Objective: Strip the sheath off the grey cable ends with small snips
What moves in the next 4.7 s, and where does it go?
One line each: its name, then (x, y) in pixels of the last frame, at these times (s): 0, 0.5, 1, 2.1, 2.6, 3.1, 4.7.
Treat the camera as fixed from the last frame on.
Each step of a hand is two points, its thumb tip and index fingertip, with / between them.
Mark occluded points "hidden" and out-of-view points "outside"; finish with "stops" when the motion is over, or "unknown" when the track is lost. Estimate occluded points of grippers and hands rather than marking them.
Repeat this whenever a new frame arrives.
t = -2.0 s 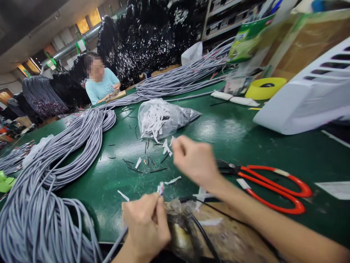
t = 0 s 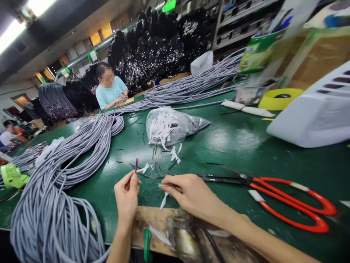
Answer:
red-handled scissors: (272, 194) (272, 194) (272, 194) (272, 194) (272, 194) (272, 194) (264, 188)
small dark snips: (218, 179) (209, 177) (190, 172) (147, 182) (154, 182) (159, 183) (179, 179)
grey cable: (135, 175) (143, 180) (137, 184) (139, 187) (149, 182) (146, 181) (142, 186)
small pick tool with dark handle: (171, 187) (164, 197) stops
left hand: (136, 173)/(138, 173) (145, 179)/(147, 187) (138, 180)/(139, 191) (139, 187)/(136, 197) (149, 184)/(145, 175) (143, 179)/(151, 182) (146, 188)/(146, 182)
right hand: (160, 190)/(163, 202) (224, 180)/(211, 179) (207, 174)/(194, 176) (151, 183)/(153, 185) (158, 179)/(157, 189) (147, 183)/(154, 195) (291, 196)/(287, 201)

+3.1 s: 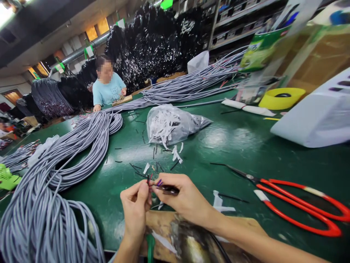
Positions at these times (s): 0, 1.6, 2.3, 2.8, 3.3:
red-handled scissors: (280, 196) (275, 190) (182, 187) (178, 191) (180, 197)
small dark snips: (167, 188) (187, 181) stops
grey cable: (149, 184) (144, 189) (143, 192) (150, 195) (153, 199)
left hand: (147, 182)/(154, 185) (148, 191)/(148, 184) (142, 193)/(151, 191) (149, 195)/(159, 196) (153, 195)/(161, 210)
right hand: (151, 186)/(158, 199) (299, 197)/(295, 202) (166, 183)/(180, 183) (173, 192)/(181, 190) (171, 195)/(173, 197)

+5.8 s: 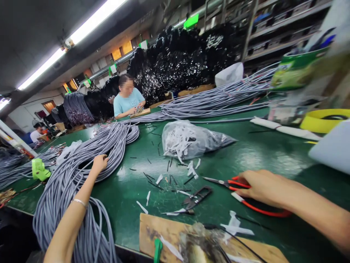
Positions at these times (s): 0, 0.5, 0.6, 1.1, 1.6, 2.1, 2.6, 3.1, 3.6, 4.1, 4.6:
grey cable: (104, 159) (92, 134) (98, 129) (198, 218) (172, 199) (165, 193) (171, 197) (171, 198) (165, 193) (167, 196) (166, 192)
small pick tool with dark handle: (179, 213) (181, 210) (177, 212) (183, 191) (189, 191) (193, 209) (196, 214) (196, 214) (196, 214) (196, 214) hidden
left hand: (110, 159)/(108, 157) (92, 137)/(96, 139) (98, 134)/(99, 130) (204, 220)/(220, 223) (174, 200)/(183, 203) (165, 194)/(169, 189) (171, 197)/(178, 194) (170, 202)/(177, 197) (164, 195)/(169, 194) (167, 197)/(171, 193) (164, 194)/(171, 197)

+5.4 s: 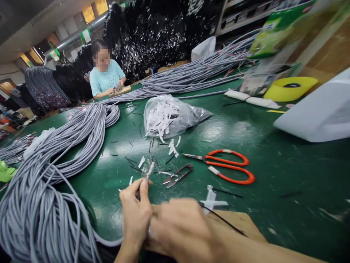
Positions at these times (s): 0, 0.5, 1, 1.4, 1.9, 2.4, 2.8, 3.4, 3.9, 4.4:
grey cable: (146, 179) (151, 184) (151, 184) (149, 183) (148, 183) (147, 184) (150, 186) (146, 188) stops
small pick tool with dark handle: hidden hidden hidden hidden hidden (184, 193) (169, 182) hidden hidden hidden
left hand: (144, 182)/(153, 187) (149, 184)/(156, 199) (151, 188)/(156, 185) (148, 185)/(155, 184) (148, 183)/(155, 196) (149, 185)/(153, 185) (152, 187)/(159, 192) (146, 187)/(149, 183) (145, 189)/(150, 184) (148, 191)/(152, 188)
right hand: (157, 212)/(159, 222) (160, 182)/(160, 195) (164, 182)/(164, 193) (167, 200)/(166, 215) (159, 182)/(159, 193) (165, 189)/(167, 194) (157, 179)/(158, 189) (161, 186)/(156, 190) (168, 189)/(158, 191) unknown

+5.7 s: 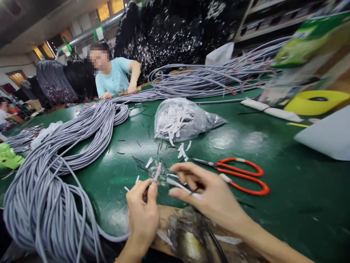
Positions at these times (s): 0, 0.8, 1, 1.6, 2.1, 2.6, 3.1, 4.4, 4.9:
grey cable: (154, 182) (167, 187) (169, 192) (162, 184) (171, 187) (169, 183) (167, 183) (169, 181) (181, 194)
small pick tool with dark handle: (183, 188) (202, 176) (203, 180) (208, 190) (208, 183) (206, 189) (203, 194) (207, 189) hidden
left hand: (153, 181)/(160, 187) (172, 187)/(180, 193) (178, 186)/(177, 187) (166, 170)/(161, 184) (172, 181)/(171, 188) (167, 175)/(162, 181) (168, 186)/(167, 202) (169, 182)/(180, 180) (169, 192)/(187, 193)
right hand: (165, 186)/(168, 179) (177, 167)/(173, 169) (176, 175)/(171, 177) (178, 178)/(173, 180) (180, 173)/(175, 178) (183, 169)/(180, 173) (177, 178)/(169, 185) (182, 175)/(202, 198) (172, 172)/(185, 200)

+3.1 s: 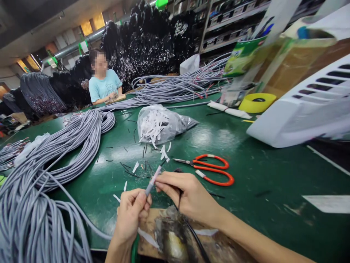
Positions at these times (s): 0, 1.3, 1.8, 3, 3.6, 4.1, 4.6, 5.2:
grey cable: (149, 188) (150, 186) (160, 196) (153, 186) (149, 185) (149, 187) (154, 193) (152, 191)
small pick tool with dark handle: (178, 194) (181, 189) hidden (183, 190) (180, 192) (179, 186) (180, 189) (180, 193)
left hand: (149, 190)/(151, 206) (150, 186)/(159, 183) (150, 196)/(164, 195) (151, 190)/(158, 183) (146, 189)/(152, 179) (149, 185)/(159, 191) (152, 190)/(159, 193) (151, 188)/(156, 206)
right hand: (156, 182)/(151, 189) (159, 179)/(178, 197) (150, 176)/(166, 201) (164, 177)/(166, 195) (160, 182)/(171, 203) (168, 176)/(158, 176) (168, 182)/(161, 186) (163, 185)/(153, 189)

